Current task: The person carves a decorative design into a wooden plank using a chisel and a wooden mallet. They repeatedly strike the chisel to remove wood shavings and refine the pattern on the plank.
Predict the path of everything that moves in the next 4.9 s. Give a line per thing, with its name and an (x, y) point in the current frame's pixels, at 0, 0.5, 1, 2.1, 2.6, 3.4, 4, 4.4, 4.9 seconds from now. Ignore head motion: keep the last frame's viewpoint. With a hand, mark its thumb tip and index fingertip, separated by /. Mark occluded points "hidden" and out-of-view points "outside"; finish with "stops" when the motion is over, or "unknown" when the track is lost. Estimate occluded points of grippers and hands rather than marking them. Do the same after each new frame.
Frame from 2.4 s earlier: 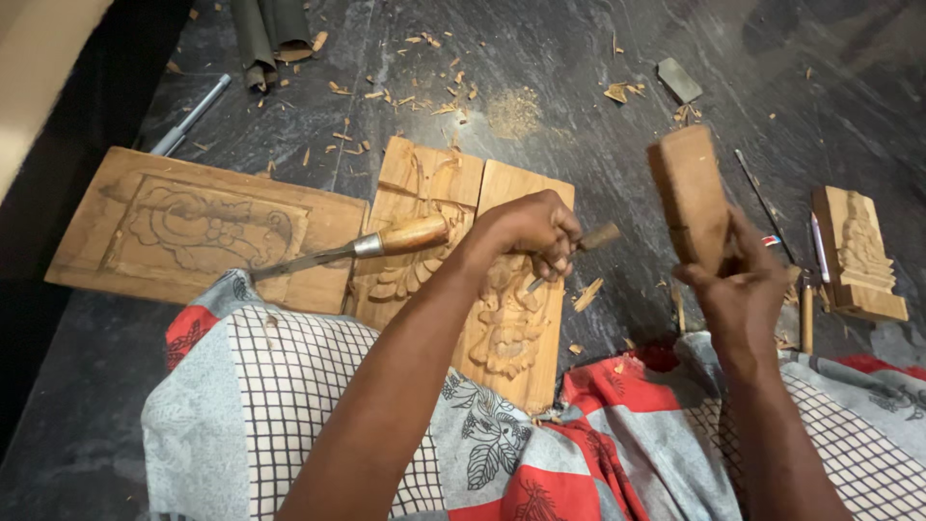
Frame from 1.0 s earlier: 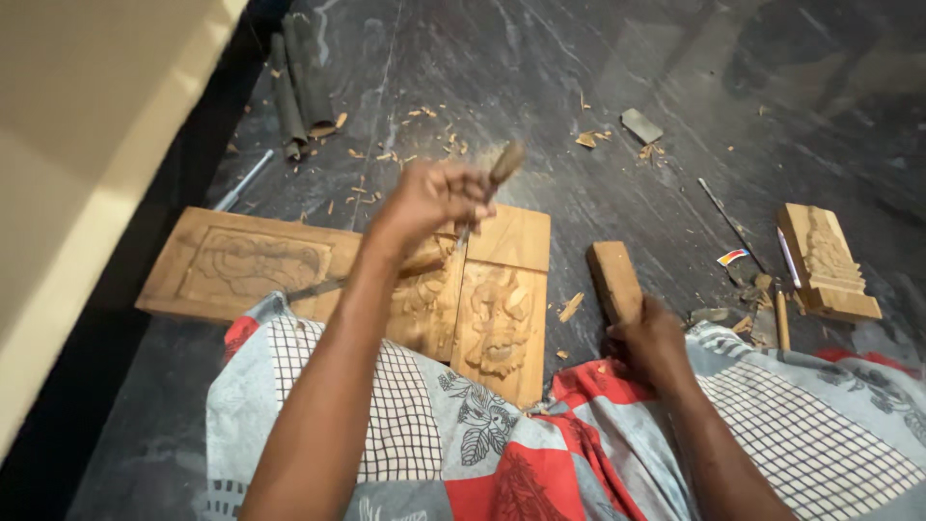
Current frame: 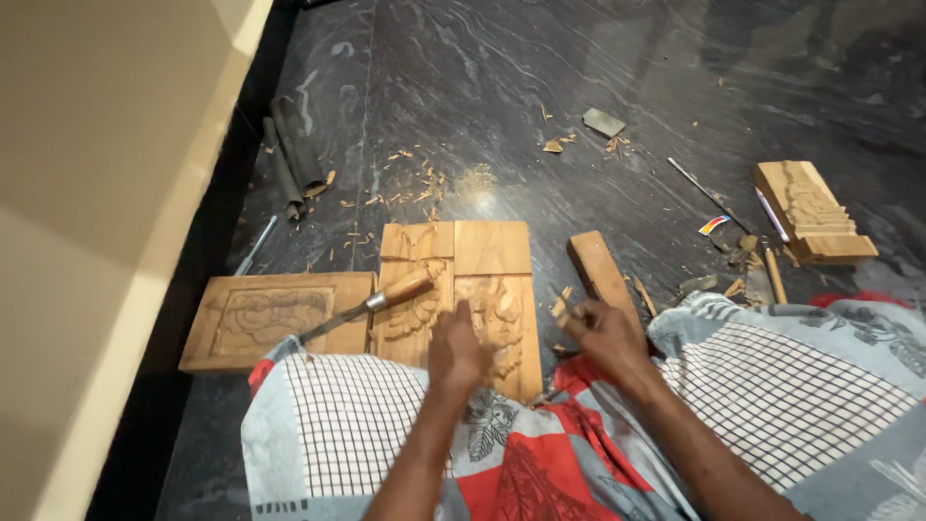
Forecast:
wooden block mallet: (606, 287) (606, 287) (606, 287) (606, 287) (606, 287) (606, 287) (606, 287) (606, 287) (636, 224)
small dark-handled carving chisel: (567, 318) (553, 313) (538, 312) hidden (632, 264) (619, 271) (624, 272) (608, 276) (585, 282)
light wooden plank with partly carved relief: (495, 308) (497, 291) (525, 284) (562, 306) (552, 306) (534, 304) (536, 301) (543, 290) (548, 291)
left hand: (494, 346)/(463, 304) (520, 381)/(489, 341) (492, 244)/(477, 210) (534, 358)/(500, 271) (528, 358)/(490, 279) (538, 349)/(519, 299) (621, 410)/(631, 365) (633, 315)/(629, 249) (619, 287)/(626, 268)
right hand: (564, 324)/(575, 331) (525, 340)/(554, 311) (511, 346)/(560, 281) (596, 288)/(619, 247) (615, 286)/(625, 265) (603, 277)/(610, 263) (612, 278)/(619, 268) (631, 288)/(628, 269) (660, 248)/(673, 227)

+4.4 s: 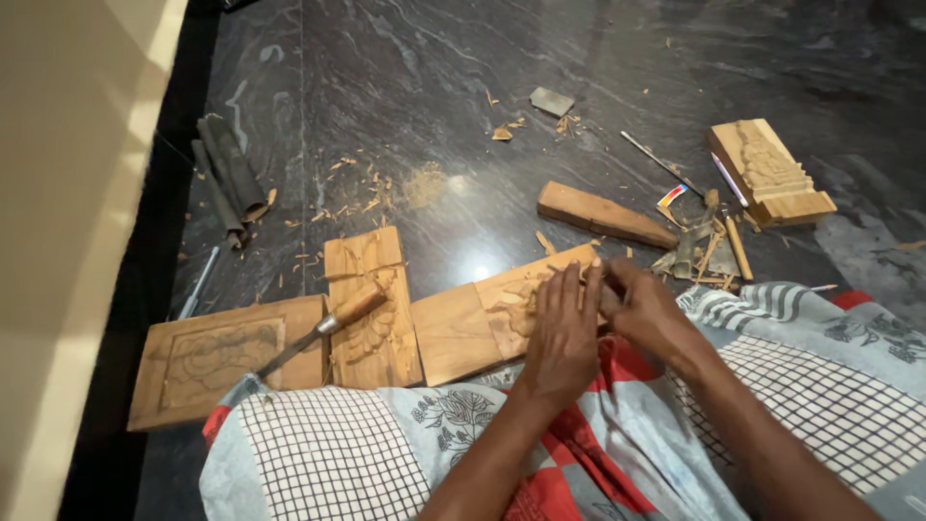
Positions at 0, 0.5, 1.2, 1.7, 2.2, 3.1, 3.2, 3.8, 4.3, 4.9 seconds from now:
wooden block mallet: (606, 216) (600, 212) (648, 227) (711, 288) (680, 293) (628, 306) (615, 305) (620, 303) (652, 298) (675, 292)
small dark-handled carving chisel: (579, 281) (553, 297) (559, 296) (560, 293) (559, 291) (557, 291) (554, 289) (551, 289) (546, 288) (559, 289)
left hand: (607, 333)/(591, 264) (589, 299)/(595, 276) (595, 293)/(592, 288) (593, 292)/(592, 292) (586, 293)/(593, 291) (582, 293)/(589, 291) (581, 294)/(588, 290) (575, 292)/(583, 289) (574, 288)/(579, 289) (591, 289)/(602, 265)
right hand: (603, 294)/(598, 272) (631, 242)/(642, 215) (662, 262)/(673, 264) (682, 339)/(692, 324) (643, 349)/(677, 297) (606, 351)/(620, 302) (605, 352)/(619, 297) (607, 356)/(620, 300) (610, 345)/(633, 299) (645, 341)/(663, 298)

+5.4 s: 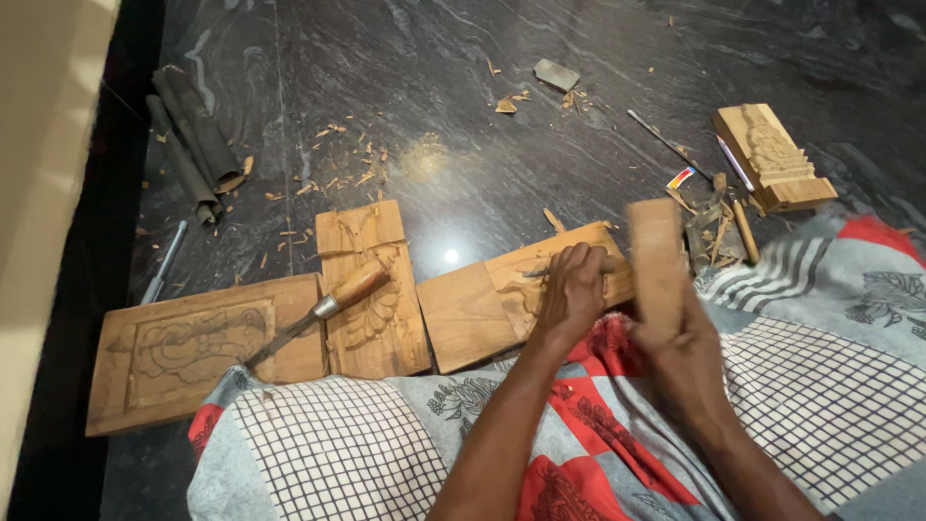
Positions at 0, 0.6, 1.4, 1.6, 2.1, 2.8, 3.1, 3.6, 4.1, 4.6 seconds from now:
wooden block mallet: (658, 275) (645, 271) (655, 269) (638, 270) (636, 266) (628, 271) (640, 270) (646, 269) (653, 268) (621, 272)
small dark-handled carving chisel: (572, 269) (565, 267) (563, 266) (562, 263) (560, 264) (556, 264) (556, 266) (556, 266) (558, 264) (549, 264)
left hand: (596, 271)/(606, 267) (595, 266)/(600, 261) (594, 264)/(600, 262) (592, 264)/(601, 255) (590, 264)/(599, 255) (585, 265)/(595, 256) (586, 266)/(593, 262) (585, 268)/(595, 262) (585, 271)/(593, 264) (578, 266)/(587, 249)
right hand: (629, 327)/(651, 271) (630, 320)/(650, 268) (635, 318)/(649, 278) (627, 321)/(637, 285) (632, 317)/(646, 273) (622, 318)/(634, 282) (627, 317)/(638, 276) (626, 318)/(637, 278) (624, 319)/(634, 284) (618, 319)/(632, 270)

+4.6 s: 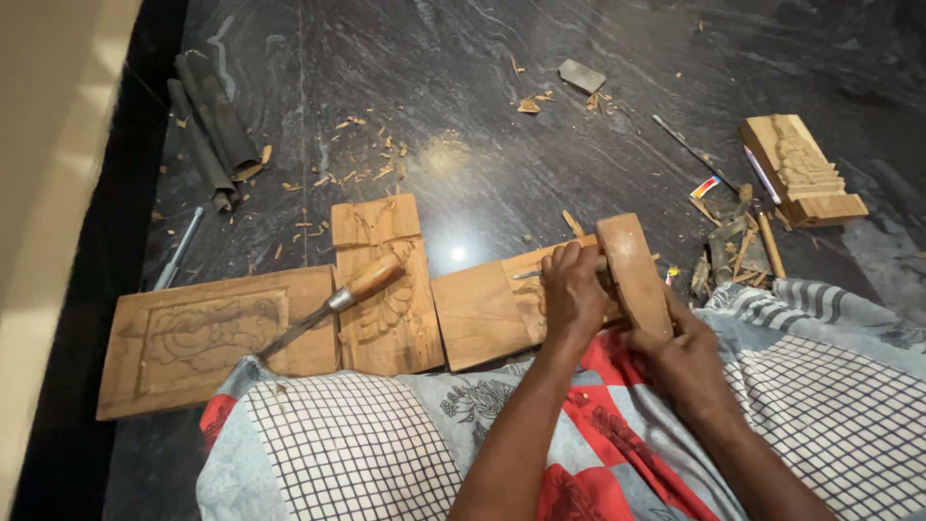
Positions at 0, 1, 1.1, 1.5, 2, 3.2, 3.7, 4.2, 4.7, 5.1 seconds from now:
wooden block mallet: (635, 281) (695, 273) (655, 277) (692, 272) (675, 275) (654, 287) (649, 295) (650, 290) (651, 275) (636, 278)
right hand: (630, 329)/(647, 280) (658, 324)/(671, 292) (648, 330)/(663, 288) (653, 328)/(669, 287) (639, 333)/(652, 294) (645, 343)/(662, 317) (638, 341)/(652, 304) (637, 337)/(651, 297) (637, 324)/(653, 291) (631, 327)/(647, 285)

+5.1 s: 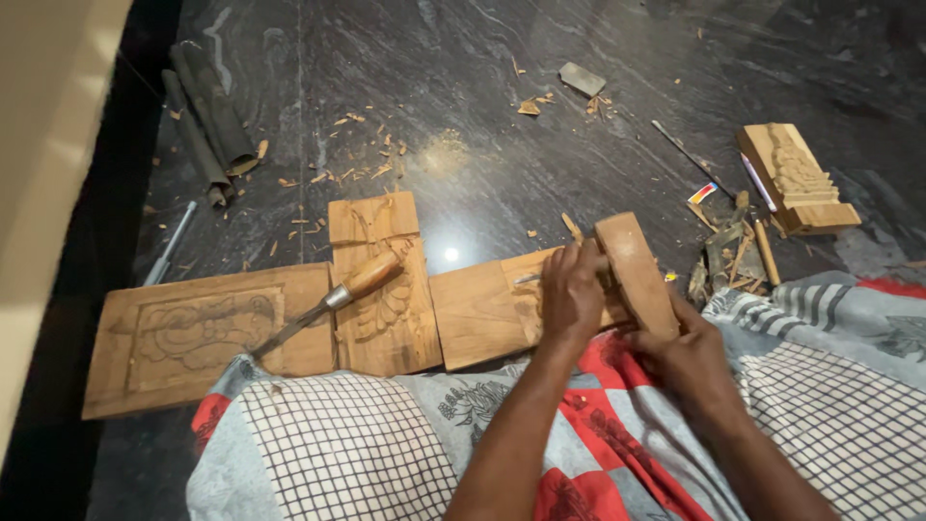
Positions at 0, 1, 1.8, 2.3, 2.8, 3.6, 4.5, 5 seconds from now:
wooden block mallet: (638, 279) (641, 250) (755, 261) (717, 302) (675, 309) (657, 307) (697, 287) (655, 291)
small dark-handled carving chisel: (563, 271) (558, 266) (584, 274) (588, 283) (585, 279) (575, 276) (586, 270) (576, 270)
left hand: (591, 267)/(594, 242) (590, 261)/(593, 244) (614, 280)/(617, 275) (624, 289)/(621, 291) (617, 287)/(618, 289) (614, 281)/(613, 278) (619, 283)/(620, 279) (606, 277)/(615, 276)
right hand: (633, 328)/(649, 286) (658, 302)/(677, 246) (706, 314)/(713, 322) (680, 344)/(689, 333) (643, 355)/(660, 329) (637, 346)/(652, 318) (650, 334)/(668, 300) (636, 333)/(653, 308)

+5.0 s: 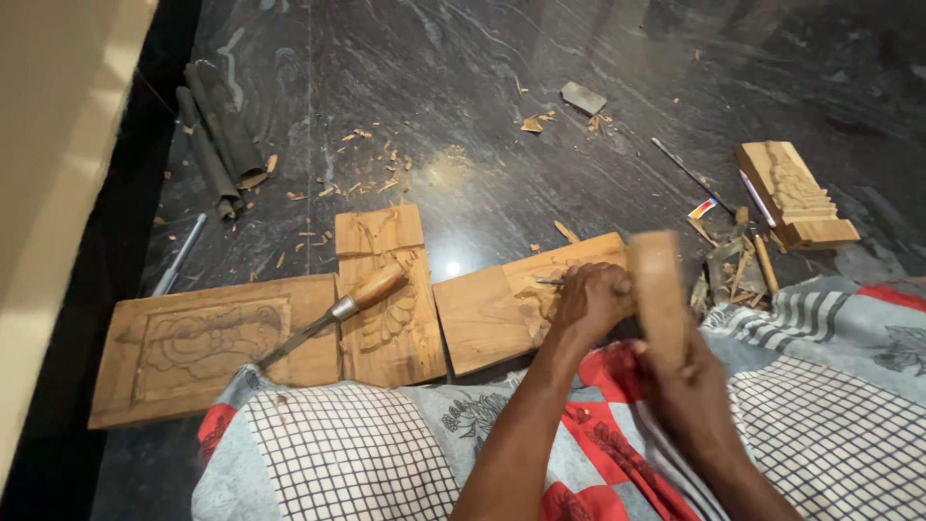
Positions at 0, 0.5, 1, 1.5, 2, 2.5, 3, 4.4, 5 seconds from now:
wooden block mallet: (660, 304) (654, 298) (655, 295) (661, 290) (689, 282) (681, 279) (676, 283) (659, 273) (702, 125)
small dark-handled carving chisel: (582, 284) (578, 280) (572, 279) (571, 279) (579, 276) (576, 272) (510, 241) (522, 234) (523, 230)
left hand: (611, 290)/(620, 289) (620, 289)/(616, 290) (618, 291)/(613, 286) (617, 290)/(620, 276) (608, 284)/(616, 282) (605, 278)/(613, 269) (523, 257)/(511, 258) (528, 250)/(532, 248) (525, 248)/(535, 245)
right hand: (641, 345)/(657, 320) (641, 341)/(658, 308) (642, 333)/(656, 306) (643, 326)/(662, 297) (655, 320)/(676, 295) (645, 321)/(669, 295) (642, 320)/(660, 306) (629, 314)/(672, 269) (647, 199)/(717, 119)

